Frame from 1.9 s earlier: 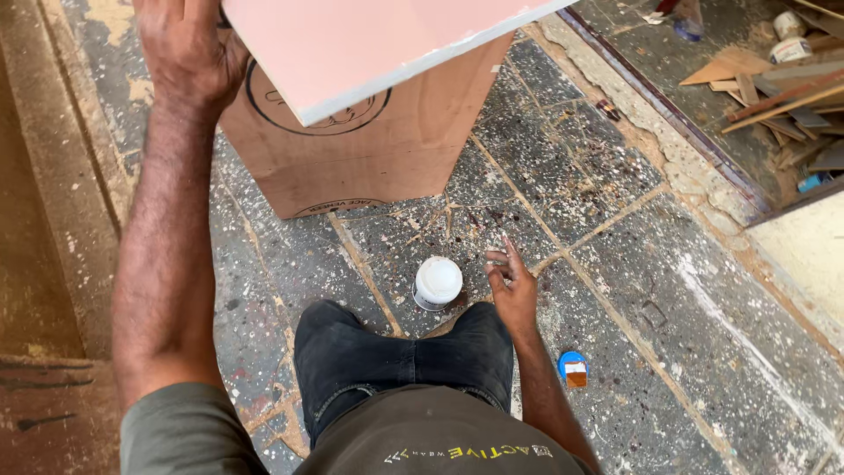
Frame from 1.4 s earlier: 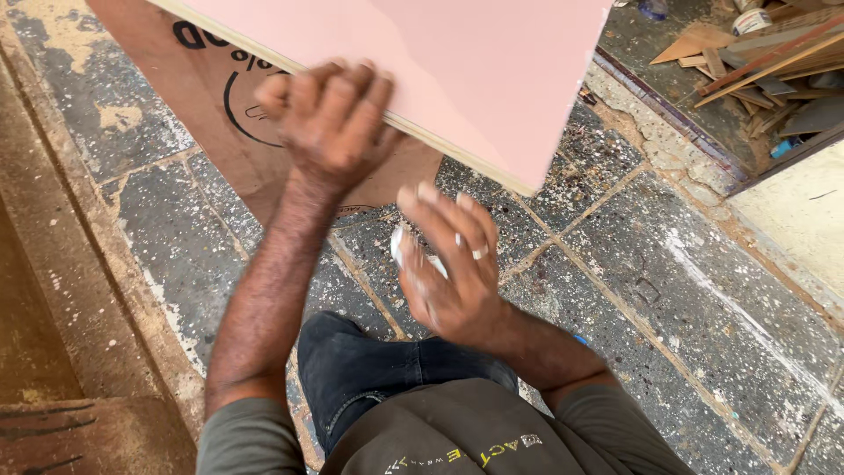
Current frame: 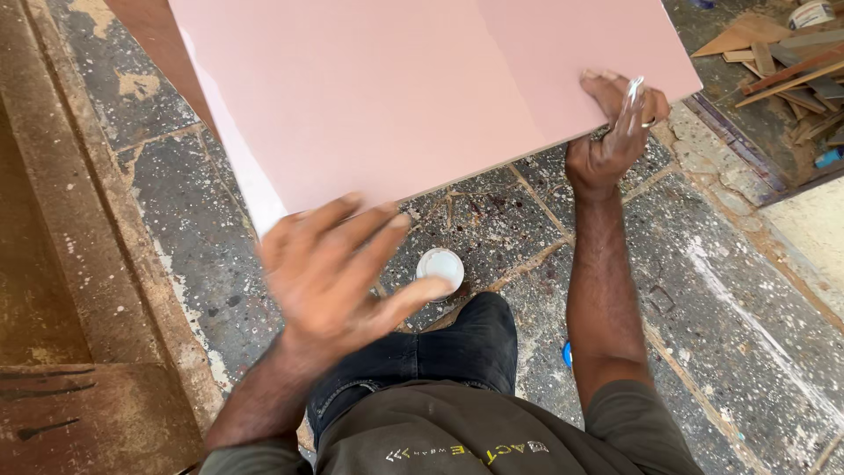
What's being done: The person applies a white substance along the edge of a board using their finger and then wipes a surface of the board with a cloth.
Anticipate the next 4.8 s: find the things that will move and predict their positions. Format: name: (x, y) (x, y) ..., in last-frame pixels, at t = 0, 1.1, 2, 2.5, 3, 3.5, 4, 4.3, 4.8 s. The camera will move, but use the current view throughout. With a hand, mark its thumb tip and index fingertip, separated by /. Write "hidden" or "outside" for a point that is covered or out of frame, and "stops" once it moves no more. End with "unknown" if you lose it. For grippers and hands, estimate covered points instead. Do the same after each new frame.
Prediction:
pink laminated plywood board: (415, 79) (497, 43) (533, 1) hidden hidden hidden hidden hidden hidden
left hand: (437, 276)/(392, 230) (336, 10)/(362, 15) (379, 10)/(398, 6) unknown
right hand: (579, 102)/(587, 77) (469, 172)/(485, 134) (635, 18)/outside (631, 43)/(676, 18) (506, 288)/(512, 270) (489, 299)/(491, 287) (492, 304)/(492, 291) (486, 295)/(484, 278) (467, 296)/(459, 292)

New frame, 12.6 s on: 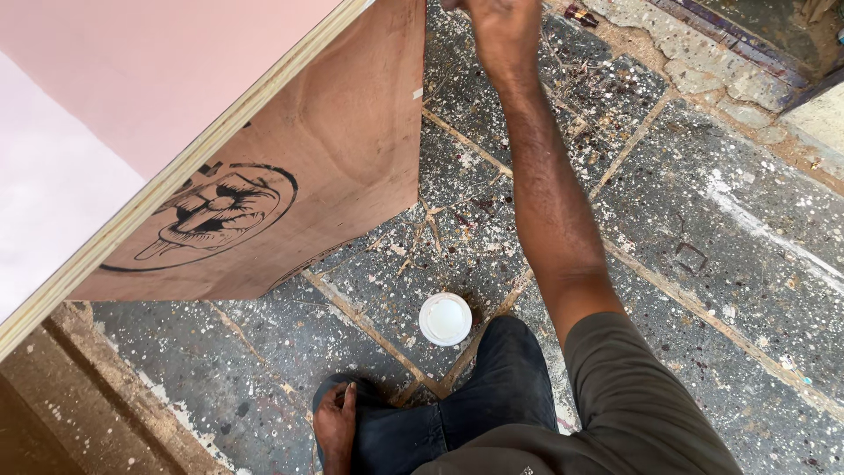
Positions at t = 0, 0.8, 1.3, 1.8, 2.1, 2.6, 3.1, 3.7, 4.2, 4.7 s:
right hand: outside (405, 40)/(393, 7) outside (359, 92)/(374, 41) (446, 18)/outside unknown

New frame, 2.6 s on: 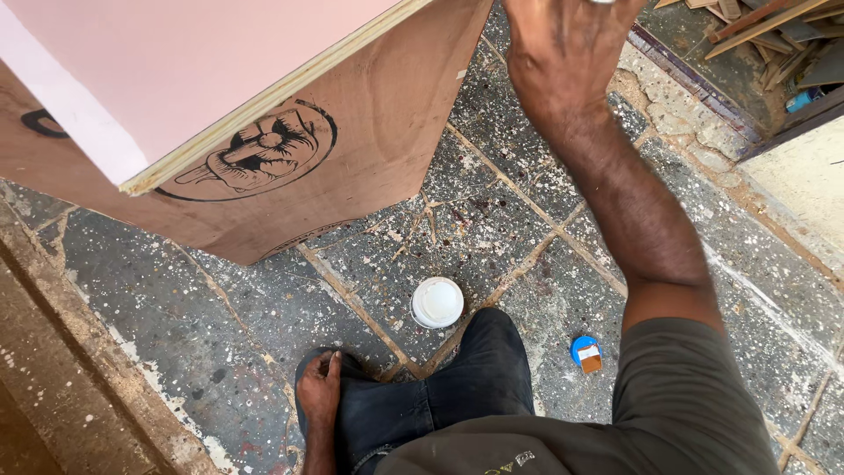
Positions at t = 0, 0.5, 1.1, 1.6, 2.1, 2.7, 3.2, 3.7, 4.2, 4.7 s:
white glue jar: (437, 302) (437, 302) (437, 302) (437, 302) (437, 302) (437, 302) (437, 302) (431, 295) (447, 287) (444, 288)
left hand: (336, 355)/(328, 354) (336, 356)/(328, 355) (332, 357)/(324, 357) (329, 358)/(321, 359) (329, 356)/(321, 358) (332, 351)/(323, 352) (348, 320)/(330, 310) (431, 330)/(414, 275) (460, 326)/(456, 273) (455, 324)/(440, 274)

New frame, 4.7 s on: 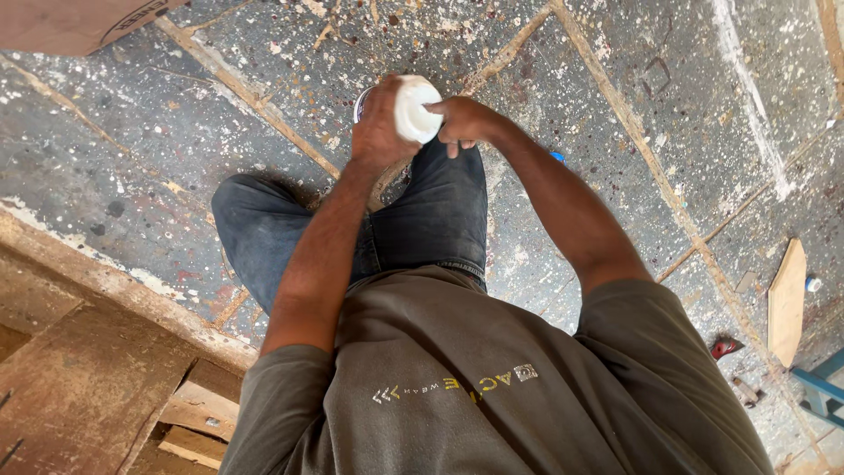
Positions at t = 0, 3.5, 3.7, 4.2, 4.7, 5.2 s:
white glue jar: (404, 110) (425, 144) stops
left hand: (417, 149)/(398, 78) (317, 209)/(296, 199) (318, 209)/(297, 200) (318, 206)/(296, 197) stops

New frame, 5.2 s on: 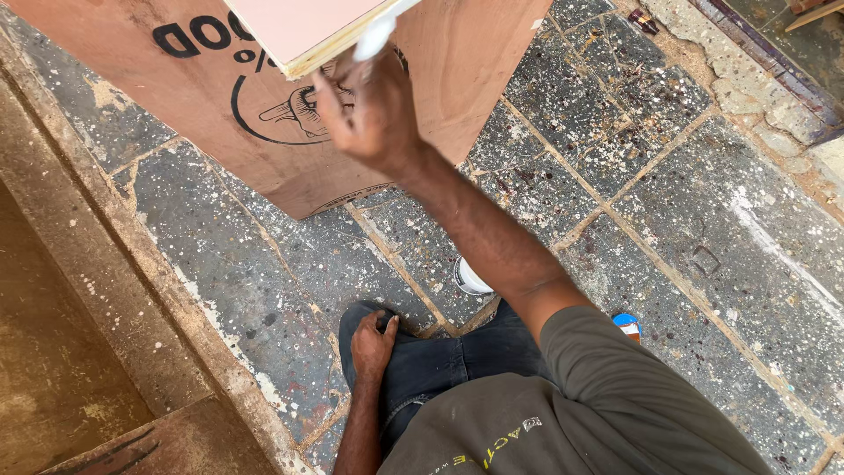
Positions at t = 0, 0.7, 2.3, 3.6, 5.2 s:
right hand: (319, 80)/(326, 56) (396, 49)/(395, 33) unknown

